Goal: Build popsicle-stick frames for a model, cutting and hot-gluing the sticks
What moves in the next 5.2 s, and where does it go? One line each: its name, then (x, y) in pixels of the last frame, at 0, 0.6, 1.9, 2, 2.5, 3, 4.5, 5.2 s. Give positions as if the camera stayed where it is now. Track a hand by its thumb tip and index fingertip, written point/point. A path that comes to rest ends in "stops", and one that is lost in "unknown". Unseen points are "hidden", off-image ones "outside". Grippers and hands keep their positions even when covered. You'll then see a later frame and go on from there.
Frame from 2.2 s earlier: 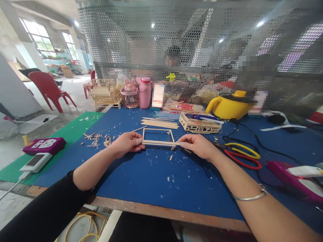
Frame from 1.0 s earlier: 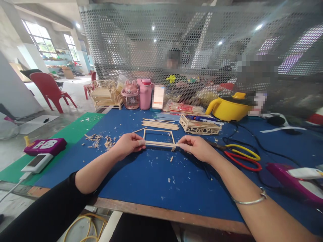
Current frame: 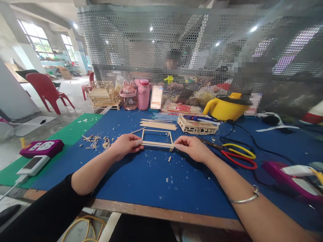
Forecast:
pair of thin wooden sticks: (158, 143) (158, 143) (156, 144) (156, 144) (157, 144) (157, 144) (161, 139) (172, 147)
left hand: (145, 141)/(142, 142) (147, 141)/(141, 142) (141, 142)/(140, 139) (140, 142)/(139, 139) (141, 143)/(140, 139) (140, 141)/(140, 139) (152, 132)/(153, 128) (167, 148)/(166, 157)

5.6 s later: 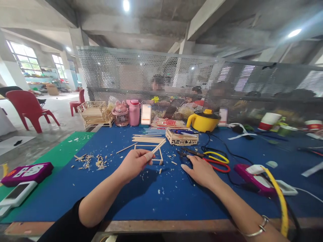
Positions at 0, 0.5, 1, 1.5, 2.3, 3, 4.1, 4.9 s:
pair of thin wooden sticks: (154, 151) (149, 150) (166, 168) (165, 163) (158, 154) (160, 158) (158, 156) (162, 144)
blue-handled cutting pliers: (184, 157) (182, 165) (177, 155) (176, 157) (171, 171) (172, 170) (172, 168) (176, 157)
left hand: (155, 154)/(155, 160) (153, 151)/(152, 156) (165, 167)/(165, 176) (166, 165)/(169, 170) (159, 154)/(160, 163) (159, 161)/(159, 173) (159, 158)/(159, 165) (162, 148)/(163, 155)
right hand: (184, 165)/(188, 158) (190, 166)/(193, 167) (185, 156)/(183, 156) (169, 167)/(172, 157) (184, 189)/(164, 159) (176, 179)/(168, 175) (177, 178)/(167, 173) (175, 168)/(170, 157)

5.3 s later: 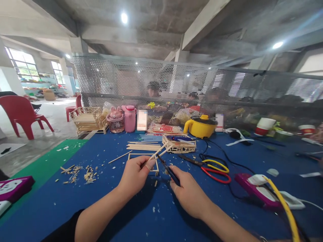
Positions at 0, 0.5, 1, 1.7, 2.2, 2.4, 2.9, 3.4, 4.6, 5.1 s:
pair of thin wooden sticks: (154, 157) (153, 158) (154, 160) (136, 163) (140, 158) (140, 157) (139, 156) (140, 159) (143, 159) (143, 160)
blue-handled cutting pliers: (170, 172) (167, 175) (166, 178) (183, 172) (179, 172) (179, 175) (180, 188) stops
left hand: (154, 159)/(153, 168) (155, 162)/(155, 169) (155, 163)/(153, 175) (143, 153)/(144, 156) (143, 151)/(141, 150) (142, 150)/(141, 149) (140, 149)/(139, 147) (139, 149)/(137, 147) (148, 155)/(145, 155) (149, 155)/(145, 155)
right hand: (170, 180)/(163, 174) (172, 185)/(161, 175) (172, 192)/(163, 188) (192, 187)/(180, 176) (189, 181)/(183, 157) (165, 166)/(161, 165) (150, 174)/(143, 172) (151, 181)/(151, 174) (148, 184)/(147, 183) (148, 182)/(147, 194)

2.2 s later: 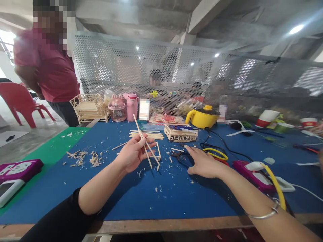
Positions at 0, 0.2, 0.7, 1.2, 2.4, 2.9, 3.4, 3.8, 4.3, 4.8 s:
pair of thin wooden sticks: (145, 144) (145, 143) (143, 142) (144, 145) (148, 145) (148, 146) (148, 145) (145, 141) (153, 147) (170, 163)
blue-handled cutting pliers: (182, 158) (183, 160) (188, 170) (188, 170) (188, 170) (188, 170) (188, 170) (188, 170) (190, 148) (181, 167)
left hand: (148, 137)/(146, 137) (147, 137)/(145, 136) (145, 136)/(144, 134) (144, 136)/(142, 134) (153, 142)/(150, 142) (154, 141)/(150, 141) (152, 138)/(154, 144) (150, 137)/(149, 145) (158, 146)/(157, 155) (172, 164)/(168, 175)
right hand: (190, 167)/(185, 145) (169, 152)/(164, 152) (155, 159)/(148, 157) (155, 165)/(155, 159) (152, 168)/(151, 167) (152, 166)/(151, 177) (149, 168)/(150, 180) (171, 168)/(174, 167) (201, 152)/(200, 162) (176, 192)/(163, 156)

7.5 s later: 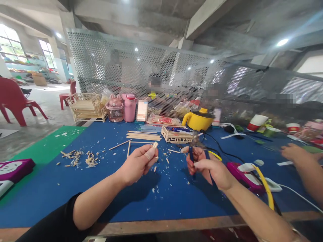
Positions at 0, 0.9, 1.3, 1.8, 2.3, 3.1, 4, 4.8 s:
pair of thin wooden sticks: (150, 152) (156, 149) (148, 149) (142, 153) (143, 152) (144, 154) (144, 155) (145, 157)
blue-handled cutting pliers: (199, 157) (188, 144) hidden hidden hidden hidden hidden hidden
left hand: (159, 147)/(158, 159) (156, 151)/(160, 130) (127, 132)/(126, 134) (130, 152)/(130, 150) (131, 158)/(132, 152) (132, 155)/(132, 155) (135, 154)/(132, 156) (137, 154)/(131, 156)
right hand: (192, 165)/(182, 154) (160, 147)/(164, 156) (161, 145)/(165, 155) (155, 150)/(158, 159) (157, 149)/(159, 157) (157, 150)/(158, 158) (159, 153)/(156, 156) (157, 158)/(154, 158)

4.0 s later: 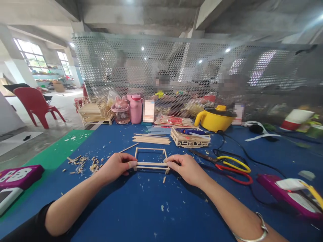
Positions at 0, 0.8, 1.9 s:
right hand: (168, 163)/(165, 165) (167, 168)/(164, 167) (173, 173)/(166, 158)

